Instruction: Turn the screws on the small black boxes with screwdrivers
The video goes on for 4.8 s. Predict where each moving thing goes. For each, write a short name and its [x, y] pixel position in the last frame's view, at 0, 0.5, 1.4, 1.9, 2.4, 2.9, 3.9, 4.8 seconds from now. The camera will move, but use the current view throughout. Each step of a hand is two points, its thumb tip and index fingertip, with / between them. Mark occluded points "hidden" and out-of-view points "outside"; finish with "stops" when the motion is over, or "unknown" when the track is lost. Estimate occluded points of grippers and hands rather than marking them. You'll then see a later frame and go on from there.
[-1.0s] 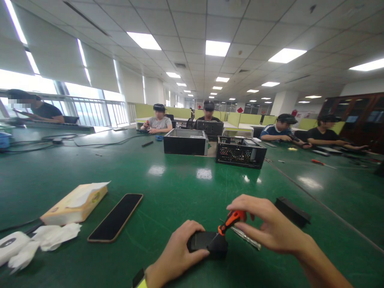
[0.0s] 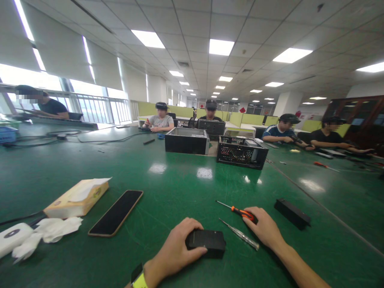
clear tester screwdriver: [240, 234] [241, 235] [246, 248] [246, 240] [241, 241] [236, 238] [236, 232] [240, 235]
small black box: [206, 242] [206, 242] [205, 241] [205, 241] [205, 240] [204, 239] [205, 240] [248, 206]
right hand: [244, 216]/[242, 210] [246, 242]/[248, 243] [252, 255]/[253, 253] [249, 245]/[251, 246] [242, 246]/[242, 247] [238, 242]/[239, 244] [225, 238]/[223, 220] [251, 211]/[253, 204]

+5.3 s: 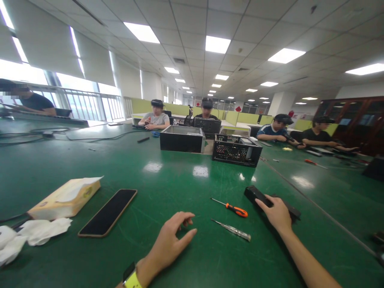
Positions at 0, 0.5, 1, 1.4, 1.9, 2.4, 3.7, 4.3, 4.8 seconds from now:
clear tester screwdriver: [233, 230] [233, 230] [233, 230] [233, 230] [233, 230] [233, 230] [234, 220] [250, 235] [238, 238]
small black box: [259, 200] [259, 200] [258, 199] [257, 196] [252, 194] stops
small black box: [292, 212] [292, 212] [292, 212] [292, 212] [288, 201] [202, 248] stops
left hand: [194, 230]/[196, 219] [195, 232]/[197, 223] [195, 232]/[197, 225] [196, 234]/[198, 226] [196, 234]/[198, 226] [205, 264]/[204, 239] [203, 257]/[202, 239] stops
right hand: [258, 199]/[264, 197] [259, 198]/[263, 195] [257, 197]/[262, 194] [257, 197]/[265, 192] [284, 201]/[292, 201] [203, 278]/[201, 241] [240, 212]/[239, 214] [238, 210]/[235, 205] [235, 212]/[233, 204]

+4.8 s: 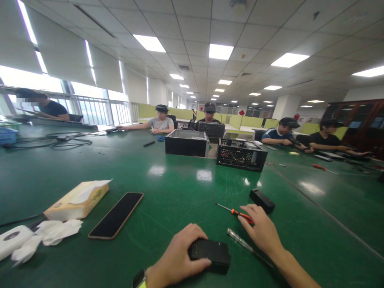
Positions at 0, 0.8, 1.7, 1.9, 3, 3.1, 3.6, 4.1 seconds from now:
orange and black screwdriver: [236, 213] [261, 201] [235, 216] [231, 216] [236, 225] [234, 224] [230, 219] [235, 225]
right hand: [241, 218]/[239, 210] [270, 184]/[263, 184] [237, 205]/[233, 203] [233, 205]/[229, 204] [233, 218]/[232, 210] [233, 217]/[229, 208] [234, 219]/[225, 206] [232, 223]/[229, 207]

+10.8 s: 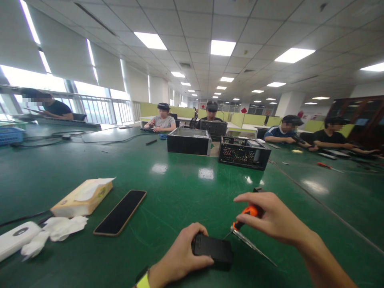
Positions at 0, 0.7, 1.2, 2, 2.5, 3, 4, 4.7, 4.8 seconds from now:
orange and black screwdriver: [241, 222] [240, 221] [239, 221] [233, 230] [232, 230] [232, 230] [229, 233] stops
right hand: [240, 217]/[234, 203] [241, 216]/[234, 204] [242, 217]/[233, 201] [234, 222]/[238, 222] [232, 222]/[237, 222] [232, 221]/[236, 222] [241, 229]/[231, 222] stops

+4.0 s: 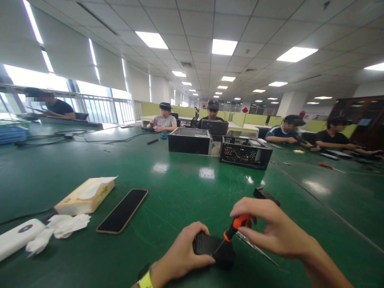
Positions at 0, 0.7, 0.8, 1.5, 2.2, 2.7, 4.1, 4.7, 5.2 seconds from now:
right hand: [243, 229]/[232, 221] [241, 227]/[233, 222] [242, 226]/[233, 221] [236, 236]/[229, 216] [240, 229]/[230, 214] [241, 227]/[233, 214] [239, 222]/[238, 217] [237, 228]/[232, 215] [238, 228]/[228, 216]

